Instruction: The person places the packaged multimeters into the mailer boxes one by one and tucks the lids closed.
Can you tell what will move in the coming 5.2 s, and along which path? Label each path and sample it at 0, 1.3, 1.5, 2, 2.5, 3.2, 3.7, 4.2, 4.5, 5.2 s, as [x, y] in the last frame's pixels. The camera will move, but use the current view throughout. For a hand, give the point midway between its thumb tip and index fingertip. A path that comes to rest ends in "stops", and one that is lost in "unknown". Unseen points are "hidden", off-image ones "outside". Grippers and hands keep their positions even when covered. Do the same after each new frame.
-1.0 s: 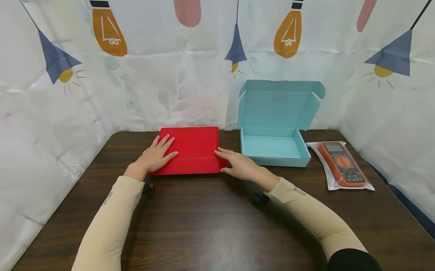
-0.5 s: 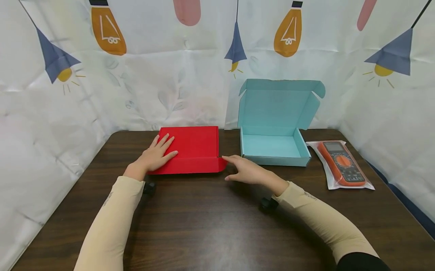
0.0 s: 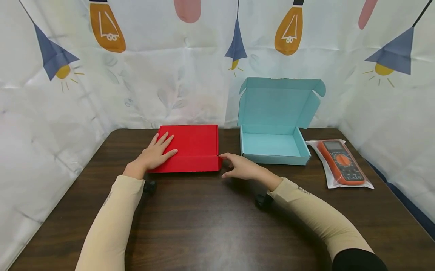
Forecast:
right hand: [214, 167] [211, 166] [211, 166] [206, 159] stops

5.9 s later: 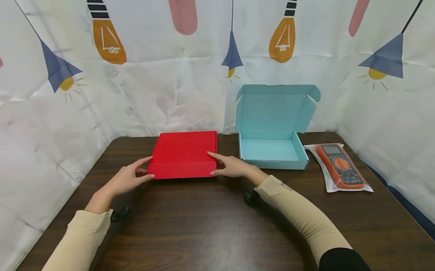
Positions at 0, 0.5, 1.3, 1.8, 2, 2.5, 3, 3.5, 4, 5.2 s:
left hand: [144, 168] [153, 162] [164, 161] unknown

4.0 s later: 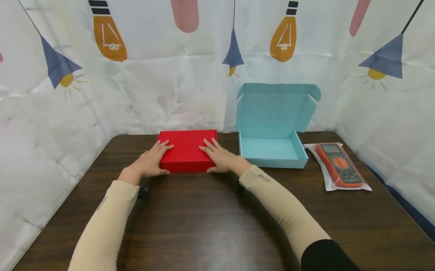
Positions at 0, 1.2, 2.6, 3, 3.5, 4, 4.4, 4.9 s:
left hand: [162, 160] [164, 159] [167, 156] [166, 152] [173, 145] [193, 138] [207, 136] [221, 139]
right hand: [196, 160] [195, 159] [199, 164] [205, 162] [219, 156] [240, 147] [260, 138] [287, 126]

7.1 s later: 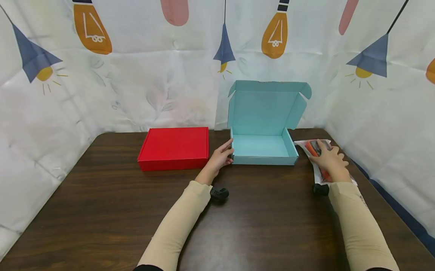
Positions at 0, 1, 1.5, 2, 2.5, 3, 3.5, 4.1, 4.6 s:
bagged orange multimeter: [327, 163] [330, 157] [330, 154] [322, 151] [308, 148] [290, 143] [282, 139] [275, 137] [271, 136]
right hand: [312, 149] [319, 144] [315, 140] [305, 139] [289, 139] [272, 136] [264, 133] [256, 136] [251, 137]

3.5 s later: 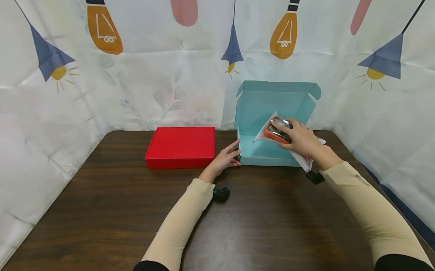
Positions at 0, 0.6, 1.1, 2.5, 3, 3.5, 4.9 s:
bagged orange multimeter: [290, 140] [282, 138] [278, 137] [270, 141] [272, 142] [269, 144] [269, 145]
right hand: [271, 134] [263, 136] [258, 138] [252, 146] [255, 147] [252, 147] [252, 149]

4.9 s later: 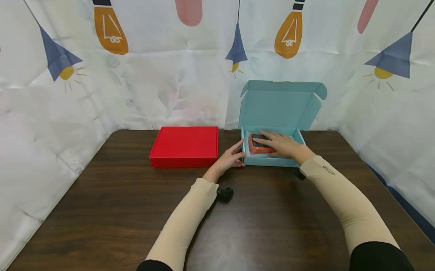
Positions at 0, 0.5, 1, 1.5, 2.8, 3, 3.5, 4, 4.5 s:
left hand: [239, 146] [238, 146] [238, 146] [230, 130] [237, 111] [237, 114] [237, 118] [237, 120] [238, 124]
right hand: [255, 148] [262, 145] [275, 141] [305, 121] [308, 114] [307, 115] [311, 115] [314, 118] [313, 120]

